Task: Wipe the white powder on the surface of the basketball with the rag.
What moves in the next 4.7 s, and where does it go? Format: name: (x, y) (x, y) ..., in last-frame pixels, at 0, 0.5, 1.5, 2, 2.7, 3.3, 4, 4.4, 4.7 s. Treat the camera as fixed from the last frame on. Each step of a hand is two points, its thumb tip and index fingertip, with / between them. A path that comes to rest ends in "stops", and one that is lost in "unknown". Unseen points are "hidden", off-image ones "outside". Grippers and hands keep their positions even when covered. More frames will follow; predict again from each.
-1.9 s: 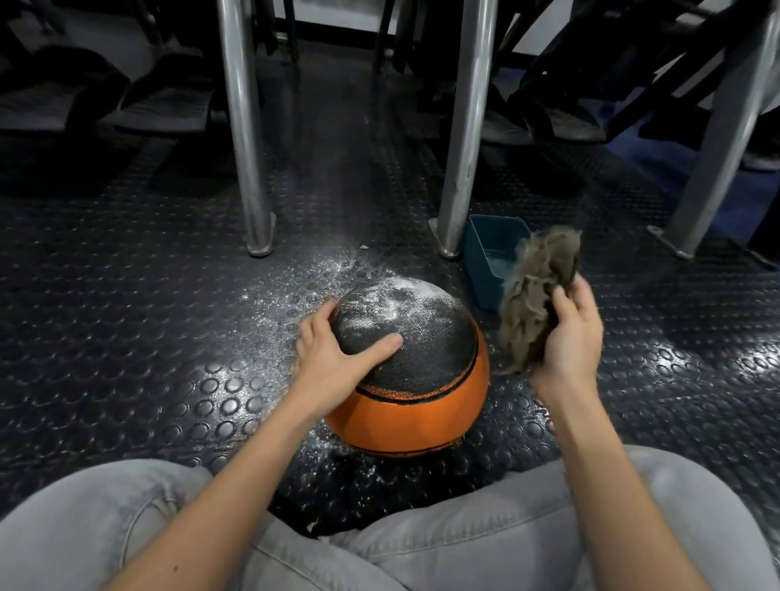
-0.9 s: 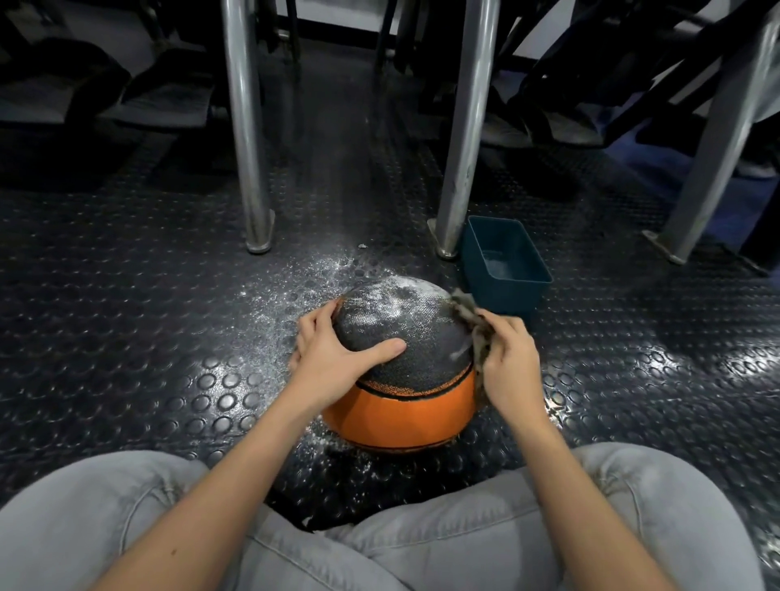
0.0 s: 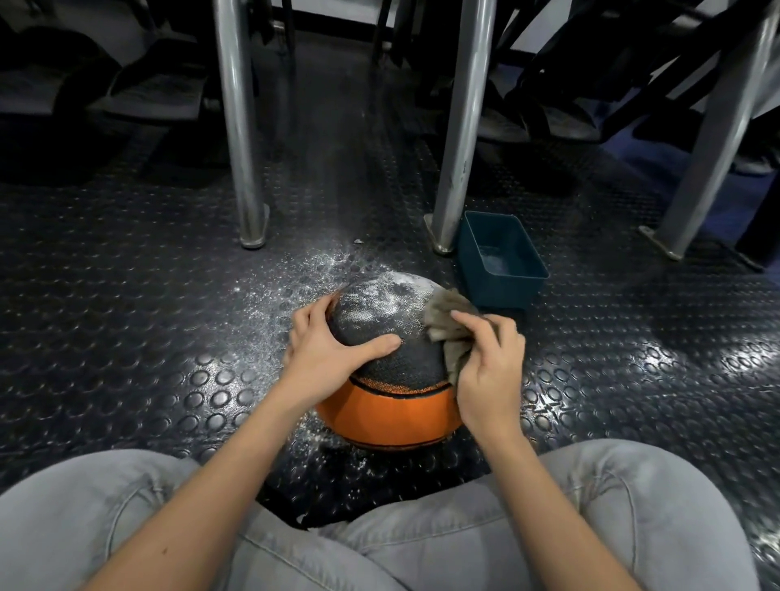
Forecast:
orange and black basketball: (391, 359) (390, 359) (391, 354) (403, 350) (406, 338) (407, 336) (402, 330) (421, 322) (392, 332)
olive-gray rag: (450, 327) (444, 320) (431, 330) (452, 307) (433, 323) (422, 327) (426, 303) (469, 292) (408, 317)
left hand: (401, 342)/(338, 287) (402, 338)/(337, 288) (396, 352)/(338, 290) (401, 375)/(348, 294) (405, 354)/(345, 290) (397, 351)/(337, 287) (396, 349)/(340, 284) (416, 329)/(374, 280) (390, 311)/(332, 280)
right hand: (481, 341)/(456, 315) (476, 330)/(447, 305) (459, 345)/(430, 314) (486, 320)/(451, 299) (444, 352)/(417, 325) (432, 346)/(411, 316) (443, 296)/(434, 264) (489, 286)/(475, 261) (421, 313)/(406, 293)

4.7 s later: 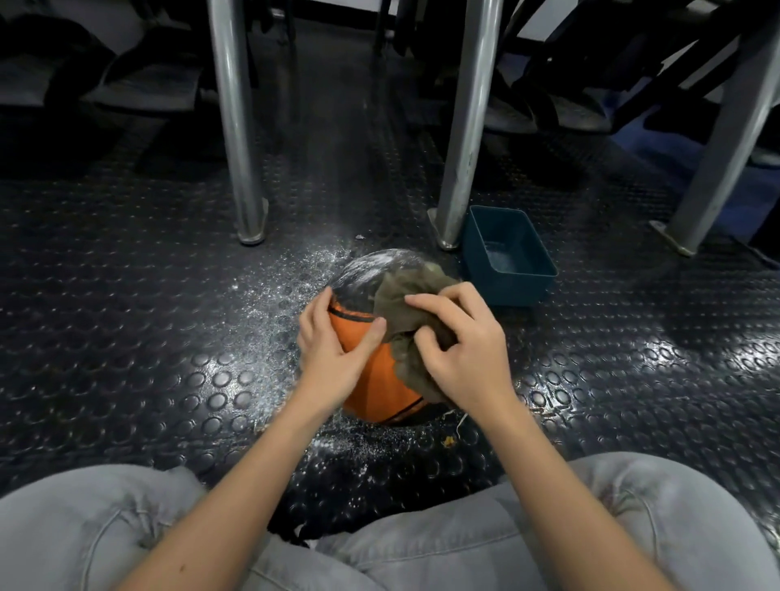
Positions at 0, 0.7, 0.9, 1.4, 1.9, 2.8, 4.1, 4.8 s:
orange and black basketball: (395, 336) (397, 344) (402, 345) (382, 348) (392, 358) (396, 358) (388, 352) (382, 350)
olive-gray rag: (412, 322) (412, 342) (444, 336) (410, 341) (456, 341) (481, 347) (465, 364) (434, 352)
left hand: (393, 315)/(332, 280) (396, 349)/(344, 286) (405, 351)/(358, 283) (348, 292)/(332, 273) (387, 320)/(345, 283) (387, 327)/(344, 284) (353, 302)/(324, 277) (398, 367)/(322, 282)
right hand: (426, 317)/(410, 296) (417, 316)/(414, 297) (458, 297)/(452, 276) (418, 328)/(419, 302) (474, 305)/(468, 285) (488, 315)/(473, 311) (483, 327)/(471, 308) (458, 343)/(438, 317)

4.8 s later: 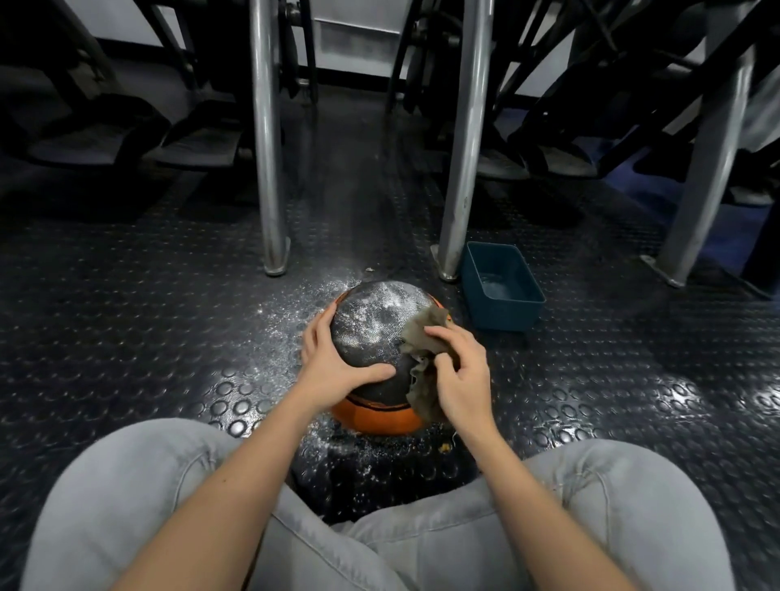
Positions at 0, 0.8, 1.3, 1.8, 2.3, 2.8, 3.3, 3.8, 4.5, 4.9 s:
olive-gray rag: (425, 358) (436, 358) (425, 350) (430, 339) (423, 334) (447, 326) (464, 332) (462, 334) (421, 337) (427, 329)
left hand: (395, 369)/(334, 302) (400, 372)/(345, 300) (397, 370)/(343, 298) (417, 364)/(351, 284) (407, 363)/(357, 290) (411, 366)/(358, 290) (407, 366)/(358, 293) (411, 366)/(356, 293) (399, 365)/(350, 294) (395, 371)/(358, 293)
right hand: (446, 351)/(428, 329) (451, 335)/(435, 310) (439, 332)/(424, 304) (446, 326)/(428, 300) (446, 326)/(423, 301) (461, 319)/(441, 293) (473, 326)/(460, 298) (473, 325)/(456, 297) (439, 327)/(422, 302) (445, 313)/(420, 292)

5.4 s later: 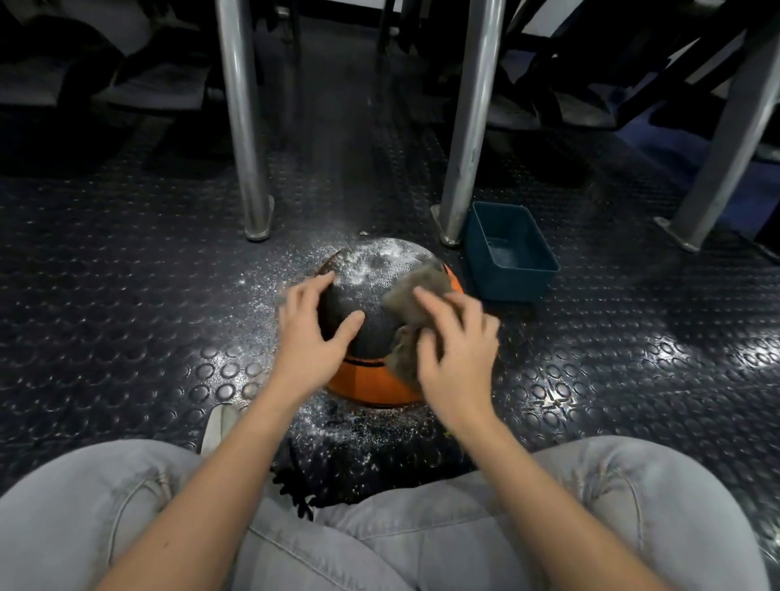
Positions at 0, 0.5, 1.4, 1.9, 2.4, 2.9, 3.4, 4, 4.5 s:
orange and black basketball: (388, 322) (391, 314) (390, 311) (406, 313) (390, 324) (388, 317) (390, 315) (388, 312) (387, 303)
olive-gray rag: (414, 319) (445, 295) (479, 296) (479, 293) (441, 296) (432, 316) (411, 328) (424, 339) (397, 353)
left hand: (360, 310)/(336, 268) (381, 309)/(356, 264) (386, 319)/(341, 262) (425, 358)/(409, 293) (403, 339)/(347, 266) (410, 332)/(346, 260) (399, 333)/(335, 263) (387, 318)/(326, 260) (380, 310)/(321, 259)
right hand: (427, 327)/(415, 289) (449, 300)/(453, 269) (507, 292)/(504, 261) (500, 297)/(487, 265) (463, 296)/(451, 267) (444, 303)/(445, 271) (424, 334)/(417, 300) (435, 338)/(433, 308) (400, 369)/(395, 339)

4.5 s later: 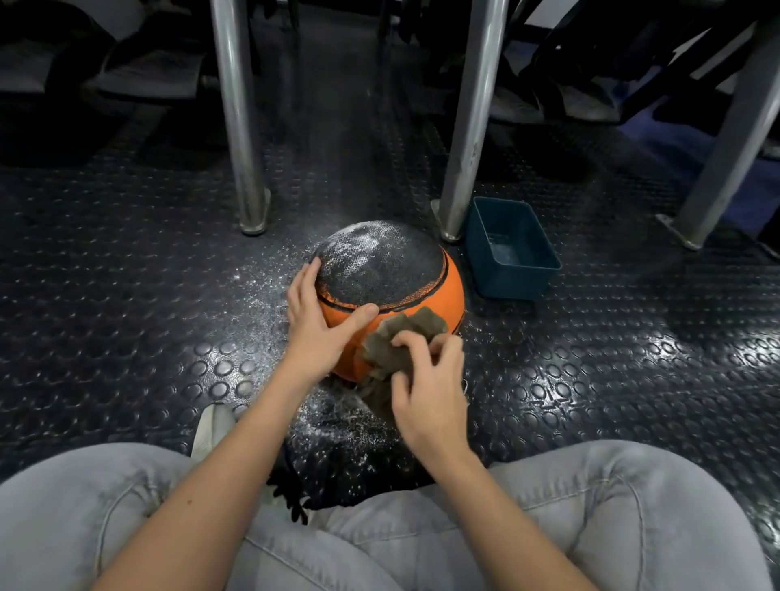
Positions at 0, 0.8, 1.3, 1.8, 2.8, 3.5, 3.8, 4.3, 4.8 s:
orange and black basketball: (385, 301) (385, 296) (388, 306) (387, 313) (398, 310) (387, 311) (387, 315) (393, 310) (398, 315)
olive-gray rag: (395, 353) (459, 271) (459, 293) (455, 303) (463, 274) (441, 307) (428, 332) (460, 307) (465, 303)
left hand: (378, 308)/(318, 255) (405, 313)/(337, 251) (390, 323)/(336, 260) (411, 316)/(336, 266) (397, 308)/(338, 254) (381, 299)/(342, 249) (393, 291)/(338, 248) (397, 298)/(342, 246) (403, 306)/(349, 249)
right hand: (398, 369)/(393, 338) (473, 262)/(454, 235) (476, 303)/(462, 267) (476, 307)/(459, 277) (472, 261)/(457, 240) (451, 289)/(437, 269) (439, 306)/(422, 298) (471, 273)/(458, 255) (477, 274)/(466, 255)

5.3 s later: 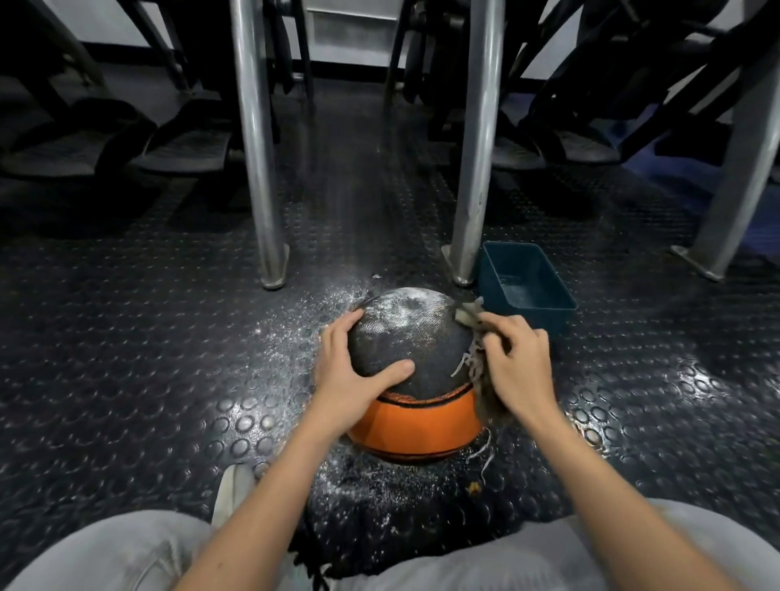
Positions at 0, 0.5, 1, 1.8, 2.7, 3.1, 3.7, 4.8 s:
olive-gray rag: (477, 356) (470, 365) (464, 358) (445, 358) (449, 363) (454, 362) (480, 358) (468, 366)
left hand: (420, 362)/(367, 307) (417, 361)/(363, 309) (448, 351)/(382, 284) (432, 350)/(370, 272) (432, 343)/(377, 279) (438, 349)/(383, 275) stops
right hand: (490, 330)/(475, 312) (483, 337)/(466, 318) (477, 341)/(458, 325) (453, 330)/(434, 316) (465, 340)/(440, 325) (475, 337)/(454, 315) (497, 332)/(475, 310) (485, 341)/(465, 315)

